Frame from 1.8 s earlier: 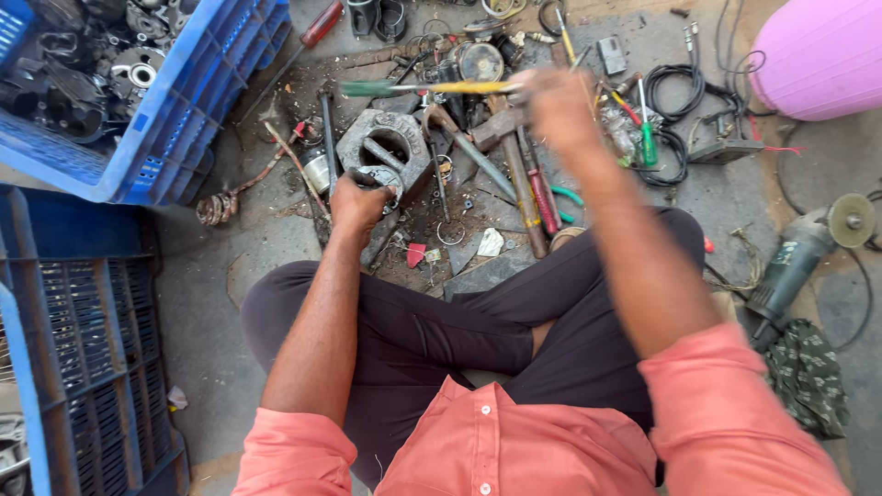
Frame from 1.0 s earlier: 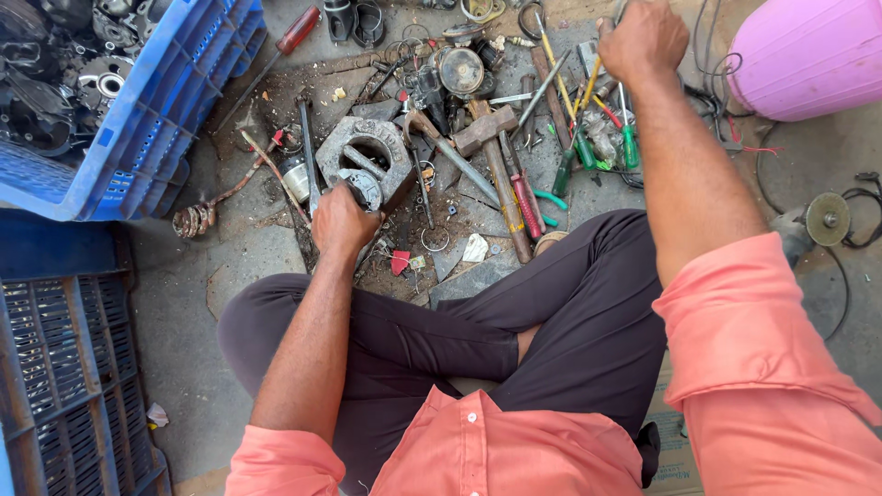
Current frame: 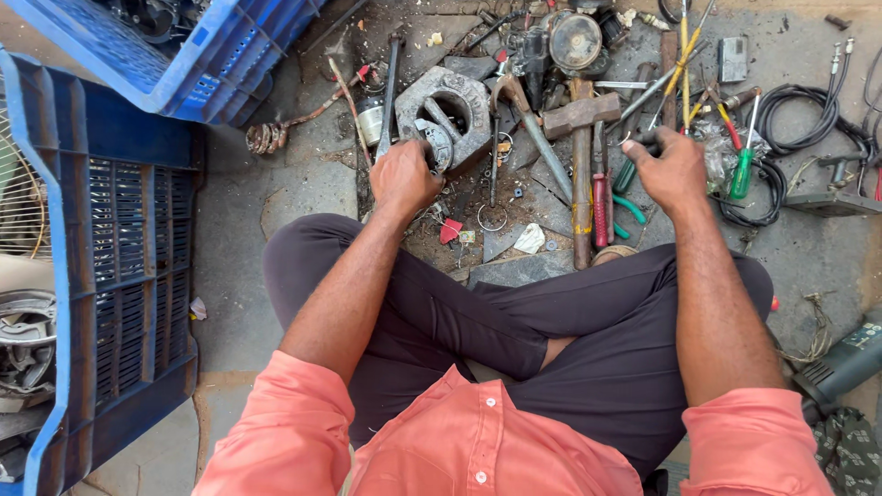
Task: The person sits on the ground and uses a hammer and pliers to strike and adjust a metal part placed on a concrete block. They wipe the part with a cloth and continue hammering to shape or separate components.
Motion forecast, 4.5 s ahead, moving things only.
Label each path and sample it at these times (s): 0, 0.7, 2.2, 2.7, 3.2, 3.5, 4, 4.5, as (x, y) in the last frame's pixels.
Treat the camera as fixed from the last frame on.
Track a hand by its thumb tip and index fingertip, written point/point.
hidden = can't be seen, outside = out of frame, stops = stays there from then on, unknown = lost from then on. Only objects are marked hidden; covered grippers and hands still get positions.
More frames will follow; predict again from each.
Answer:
curved silver metal part: (434, 142) (442, 150) (471, 169) stops
green patterned cloth: (848, 452) (848, 452) (848, 452) outside (656, 110) (460, 132) (394, 182) (417, 232)
left hand: (434, 179)/(427, 156) (439, 153)/(421, 141) unknown
right hand: (628, 148)/(641, 146) (682, 119)/(678, 133) (802, 436)/(873, 476) outside (775, 102)/(741, 99) (685, 269)/(574, 109) (490, 287)/(464, 126) (437, 225)/(422, 198)

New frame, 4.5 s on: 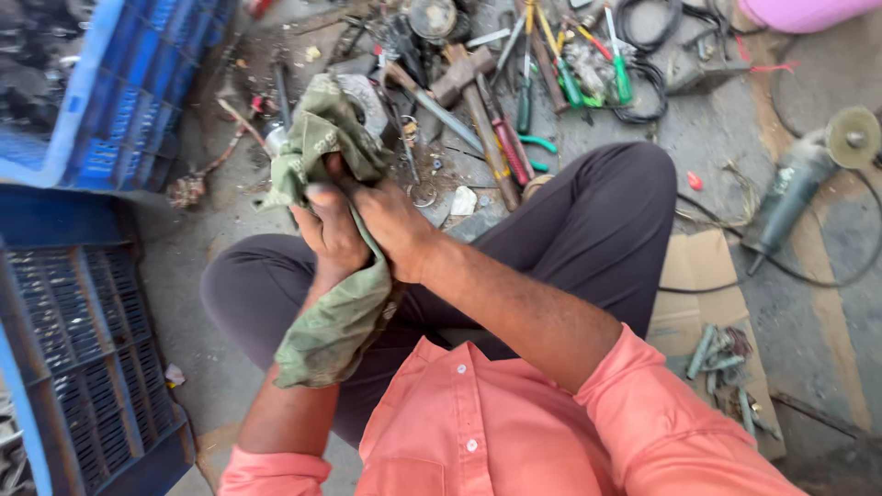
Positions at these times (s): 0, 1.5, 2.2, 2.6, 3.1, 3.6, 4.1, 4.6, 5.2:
green patterned cloth: (331, 220) (374, 229) (393, 190) (304, 190) (297, 213) (343, 221) (335, 222) (361, 168) (656, 75)
left hand: (315, 185)/(310, 147) (373, 211)/(383, 182) (390, 238)/(334, 180) (313, 201)/(267, 162) (251, 184)/(261, 171) (295, 224)/(303, 194) (310, 233)/(337, 197) (421, 276)/(394, 202) (215, 184)/(304, 119)
right hand: (330, 197)/(312, 181) (370, 192)/(368, 137) (387, 161)/(369, 130) (350, 224)/(330, 202) (304, 272)/(281, 237) (330, 211)/(358, 166) (338, 222)/(336, 181) (381, 145)/(369, 167) (461, 136)/(464, 140)

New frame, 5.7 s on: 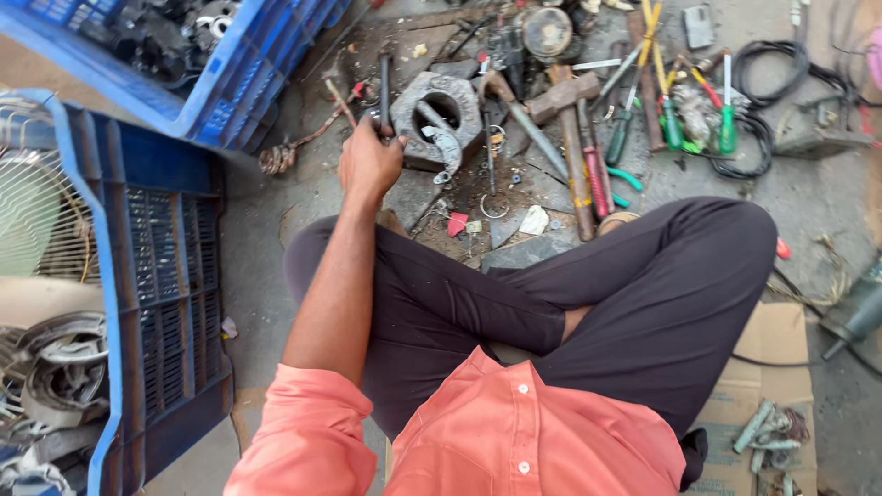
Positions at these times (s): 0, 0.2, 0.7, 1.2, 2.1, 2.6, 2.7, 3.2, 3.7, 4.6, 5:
curved silver metal part: (446, 146) (446, 146) (446, 146) (446, 146) (446, 137) (455, 135) (469, 118) (509, 66) (507, 67) (507, 63) (480, 93)
red-handled pliers: (594, 168) (594, 168) (594, 168) (579, 165) (406, 162) (412, 170) (416, 170) (445, 175) (457, 170) (455, 157) (469, 175)
left hand: (401, 144)/(383, 141) (399, 149)/(383, 147) (404, 150)/(385, 148) (414, 144)/(400, 142) (417, 165)/(418, 153) (424, 175)/(426, 167) (430, 179)/(431, 169) (453, 194)/(452, 178) (464, 194)/(460, 178) (470, 178)/(458, 158) (492, 191)/(458, 180)
right hand: (588, 201)/(593, 199) (593, 199)/(596, 196) (715, 192)/(710, 178) (567, 159)/(586, 160) (454, 151)/(456, 169) (463, 148)/(463, 156) (478, 138)/(477, 145) (512, 97)/(509, 107) (509, 96)/(505, 108) (508, 89)/(503, 105) (488, 107)/(485, 119)

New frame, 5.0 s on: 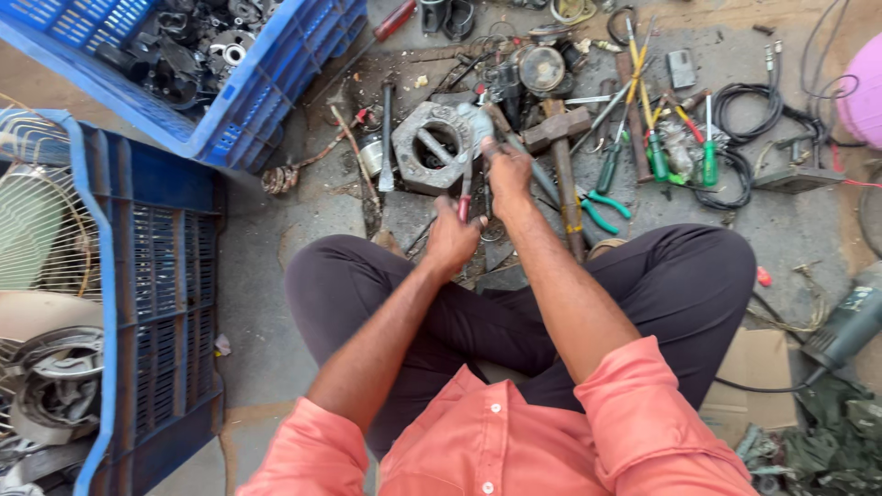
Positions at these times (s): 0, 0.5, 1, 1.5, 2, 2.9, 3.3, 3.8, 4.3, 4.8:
curved silver metal part: (478, 128) (463, 147) (458, 153) (454, 150) (455, 153) (453, 152) (457, 156) (463, 158) (461, 164) (455, 150)
red-handled pliers: (464, 204) (467, 221) (468, 224) (472, 221) (475, 223) (477, 221) (480, 227) (485, 227) (483, 233) (479, 219)
sledge hammer with wooden handle: (565, 171) (565, 171) (555, 170) (543, 167) (485, 205) (471, 181) (443, 161) (471, 125) (478, 157) (479, 157)
left hand: (485, 220)/(453, 207) (481, 241)/(465, 232) (492, 243)/(473, 233) (489, 245)/(467, 230) (490, 240)/(469, 232) (495, 244)/(477, 235) (496, 250)/(477, 241) (497, 244)/(479, 236) stops
right hand: (485, 141)/(482, 152) (539, 167)/(542, 166) (548, 196)/(581, 185) (563, 184)/(586, 176) (510, 206)/(521, 181) (526, 174)/(530, 173) (502, 165)/(508, 177) (550, 140)/(544, 134) (538, 161)/(538, 171) (521, 165)/(531, 171)

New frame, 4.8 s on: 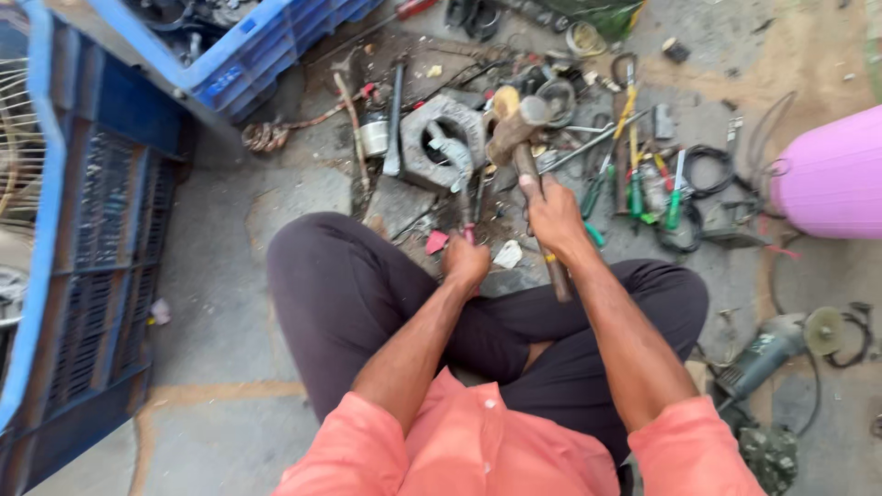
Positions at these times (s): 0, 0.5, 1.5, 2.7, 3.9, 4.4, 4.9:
curved silver metal part: (458, 157) (459, 159) (469, 172) stops
red-handled pliers: (466, 229) (466, 231) (471, 243) (473, 252) (472, 253) (468, 254) (468, 246)
sledge hammer with wooden handle: (528, 168) (518, 185) (572, 129) (652, 98) (589, 108) (596, 105) (558, 112)
left hand: (481, 254)/(462, 243) (477, 251)/(459, 238) (478, 264)/(464, 252) (485, 274)/(467, 262) (482, 275)/(466, 262) (475, 274)/(462, 258) (475, 269)/(469, 260)
right hand: (527, 186)/(532, 194) (509, 194)/(530, 191) (558, 165)/(557, 167) (591, 149)/(581, 147) (563, 142)/(563, 133) (585, 136)/(576, 138) (561, 148)/(555, 148)

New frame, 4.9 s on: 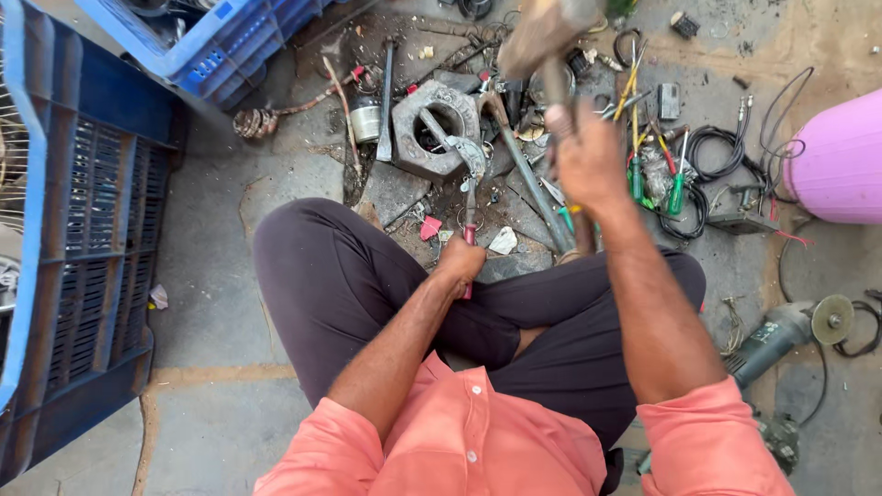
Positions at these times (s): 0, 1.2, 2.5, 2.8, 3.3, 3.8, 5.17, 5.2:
curved silver metal part: (471, 157) (439, 152) (401, 169) (393, 159) (400, 158) (401, 158) (410, 156) (412, 157)
red-handled pliers: (469, 230) (448, 220) (427, 237) (426, 227) (435, 231) (431, 229) (437, 229) (438, 230)
sledge hammer with wooden handle: (558, 90) (503, 185) (494, 143) (440, 172) (448, 168) (536, 74) (477, 152) (462, 176)
left hand: (476, 253)/(470, 244) (471, 222)/(464, 236) (445, 256)/(431, 248) (444, 252)/(431, 240) (449, 254)/(429, 236) (445, 248)/(426, 237) stops
right hand: (561, 127)/(556, 128) (493, 209)/(495, 210) (477, 185)/(489, 168) (444, 204)/(458, 183) (457, 207)/(474, 179) (477, 144)/(500, 110) (473, 201)/(491, 161) (471, 218)/(488, 175)

